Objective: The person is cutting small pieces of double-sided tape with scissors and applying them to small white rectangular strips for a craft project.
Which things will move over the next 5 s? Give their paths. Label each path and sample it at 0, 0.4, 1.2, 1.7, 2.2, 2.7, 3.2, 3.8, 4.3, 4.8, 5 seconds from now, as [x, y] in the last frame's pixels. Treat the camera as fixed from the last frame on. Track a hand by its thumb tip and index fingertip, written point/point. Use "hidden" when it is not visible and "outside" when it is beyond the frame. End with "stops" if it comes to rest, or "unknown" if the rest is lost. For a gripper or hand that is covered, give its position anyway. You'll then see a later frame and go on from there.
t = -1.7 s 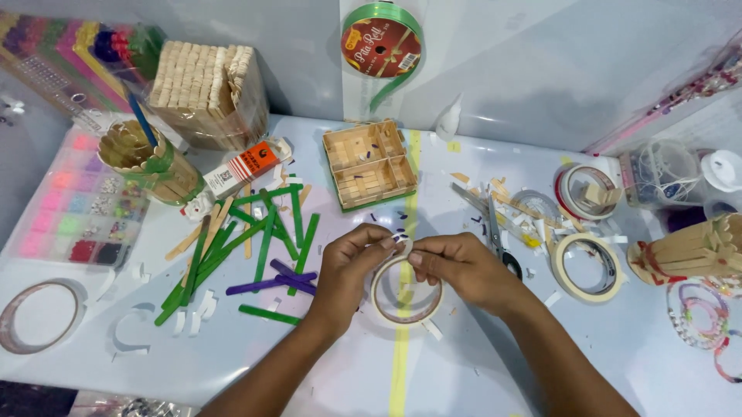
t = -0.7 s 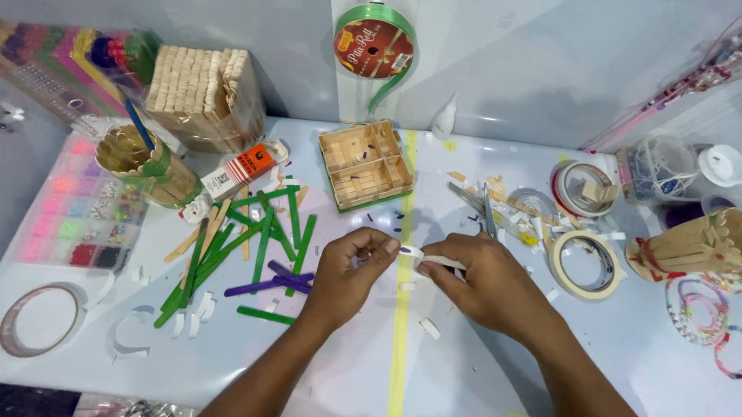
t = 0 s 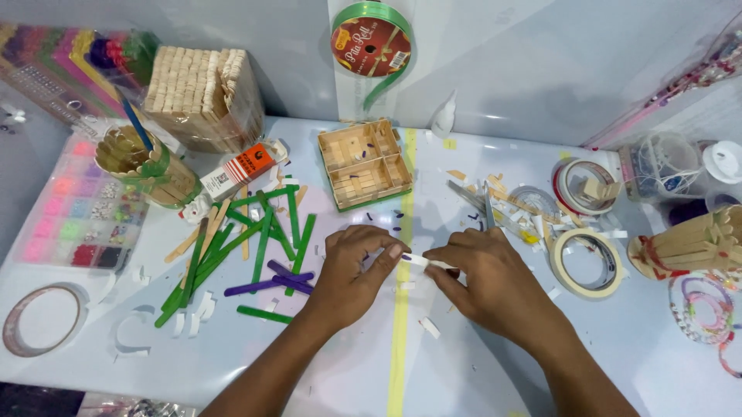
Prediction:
white double-sided tape roll: [436, 265] [436, 265] [400, 255] [399, 253] [403, 254] [403, 250] [403, 249] [401, 251] stops
small purple piece: [397, 228] [397, 228] [397, 228] [407, 229] [420, 230] [433, 232] [410, 247] stops
left hand: [395, 242]/[407, 251] [407, 254]/[411, 265] [381, 235]/[391, 244] [385, 233]/[394, 242] [386, 240]/[396, 251] stops
right hand: [433, 270]/[425, 260] [432, 269]/[422, 259] [426, 231]/[406, 235] [401, 231]/[395, 225] [403, 233]/[404, 228] [441, 244]/[438, 230] [420, 257]/[414, 244] [415, 254]/[408, 247] [416, 253]/[407, 246] [419, 252]/[409, 244] [422, 252]/[413, 240]

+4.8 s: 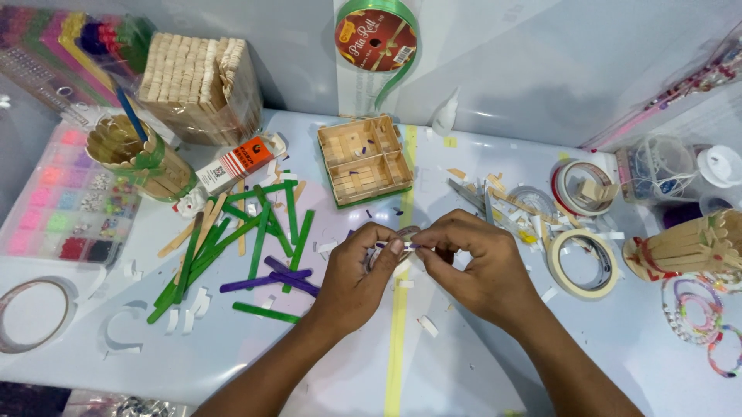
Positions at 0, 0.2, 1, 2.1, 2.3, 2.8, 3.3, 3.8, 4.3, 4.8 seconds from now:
white double-sided tape roll: [403, 249] [401, 251] [402, 255] [392, 250] [391, 250] [391, 251] [397, 245] [439, 239] [444, 253] [440, 254]
left hand: [394, 238]/[403, 248] [392, 238]/[401, 248] [398, 244]/[403, 254] [392, 242]/[394, 248] [392, 244]/[394, 248] [392, 242]/[390, 246] [384, 234]/[385, 241] [392, 244]/[409, 236] [406, 256]/[410, 236] [404, 261]/[404, 266]
right hand: [422, 250]/[413, 242] [426, 250]/[417, 238] [417, 252]/[407, 248] [409, 248]/[403, 250] [407, 251]/[404, 253] [407, 246]/[401, 249] [410, 262]/[401, 237] [441, 243]/[430, 229] [441, 259]/[433, 246] [431, 261]/[420, 246]

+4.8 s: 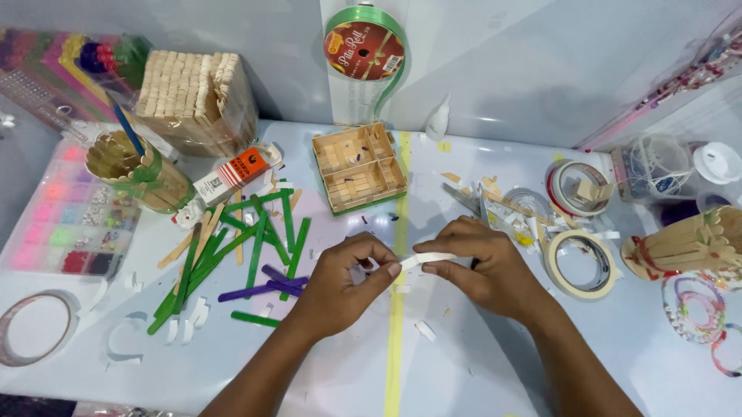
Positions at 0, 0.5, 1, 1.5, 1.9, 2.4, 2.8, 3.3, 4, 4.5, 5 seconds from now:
white double-sided tape roll: [431, 258] [413, 255] [415, 256] [414, 256] [408, 246] [403, 243] [402, 243] [399, 243] [397, 243] [391, 244] [388, 244]
small purple piece: [394, 218] [394, 218] hidden hidden hidden hidden [433, 214] [417, 233] [410, 239] hidden hidden
left hand: [396, 266]/[397, 271] [383, 252]/[391, 257] [388, 257]/[391, 260] [386, 252]/[393, 255] [379, 245]/[387, 249] [374, 241]/[382, 247] [375, 240]/[382, 247] [374, 238]/[383, 245] [381, 244]/[389, 249] stops
right hand: [423, 265]/[412, 251] [438, 219]/[421, 217] [400, 226]/[391, 220] [406, 230]/[408, 229] [429, 221]/[427, 216] [435, 225]/[428, 223] [440, 219]/[429, 211] [429, 236]/[418, 224] [422, 243]/[413, 237] [406, 247]/[401, 247] [402, 244]/[402, 246]

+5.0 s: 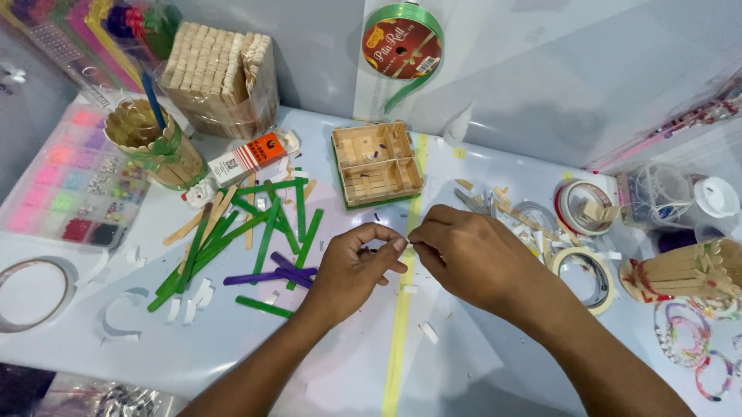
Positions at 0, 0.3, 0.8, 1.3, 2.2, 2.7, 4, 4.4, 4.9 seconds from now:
white double-sided tape roll: [407, 243] [409, 244] [408, 244] [408, 243] [420, 235] [433, 239] [425, 256] [427, 256] [435, 258]
left hand: [400, 244]/[405, 247] [401, 243]/[405, 246] [400, 243]/[404, 244] [399, 241]/[403, 243] [396, 241]/[402, 245] [401, 243]/[409, 238] [408, 256]/[417, 254] [402, 258]/[411, 260] [408, 260]/[412, 265]
right hand: [422, 244]/[421, 246] [422, 243]/[423, 246] [423, 242]/[420, 242] [424, 240]/[420, 241] [429, 243]/[418, 223] [436, 244]/[425, 231] [425, 260]/[430, 252] [426, 261]/[426, 251] [443, 261]/[436, 248]

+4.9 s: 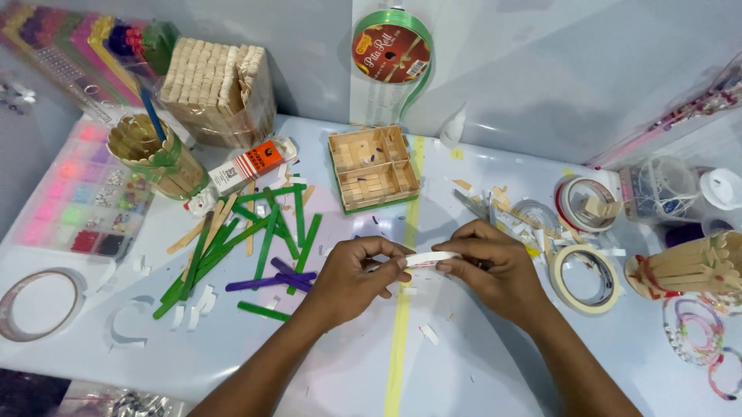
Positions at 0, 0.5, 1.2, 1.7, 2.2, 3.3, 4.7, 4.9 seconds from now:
right hand: [438, 262]/[431, 249] [434, 221]/[429, 213] [408, 225]/[409, 223] [450, 224]/[448, 219] [454, 234]/[449, 224] [444, 270]/[437, 258] [430, 274]/[420, 266] [432, 270]/[421, 264]

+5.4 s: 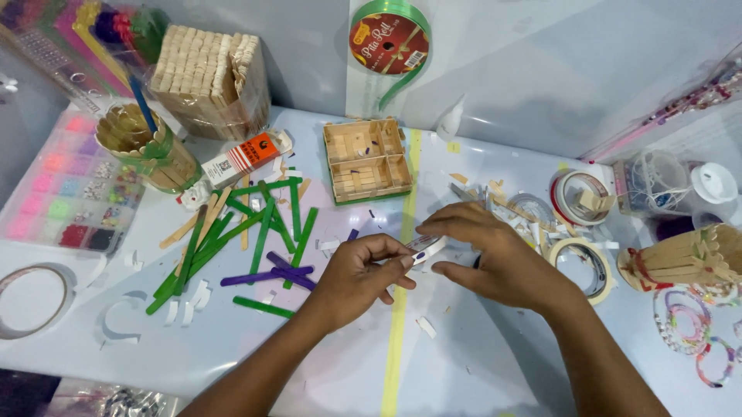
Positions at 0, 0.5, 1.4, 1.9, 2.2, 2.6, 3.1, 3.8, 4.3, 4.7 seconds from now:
white double-sided tape roll: [425, 249] [435, 257] [425, 256] [426, 259] [425, 260] [424, 260] [438, 260] [442, 252] stops
black-handled scissors: [487, 199] [487, 199] [487, 199] [487, 199] [487, 199] [487, 199] [487, 199] [487, 199] [493, 245] [493, 249]
right hand: [435, 265]/[413, 233] [429, 268]/[419, 247] [426, 257]/[423, 257] [425, 258]/[422, 256] [426, 258]/[422, 255] [426, 257]/[422, 255] [438, 260]/[425, 252] [437, 254]/[424, 246] [497, 266]/[506, 241] [489, 279]/[504, 261]

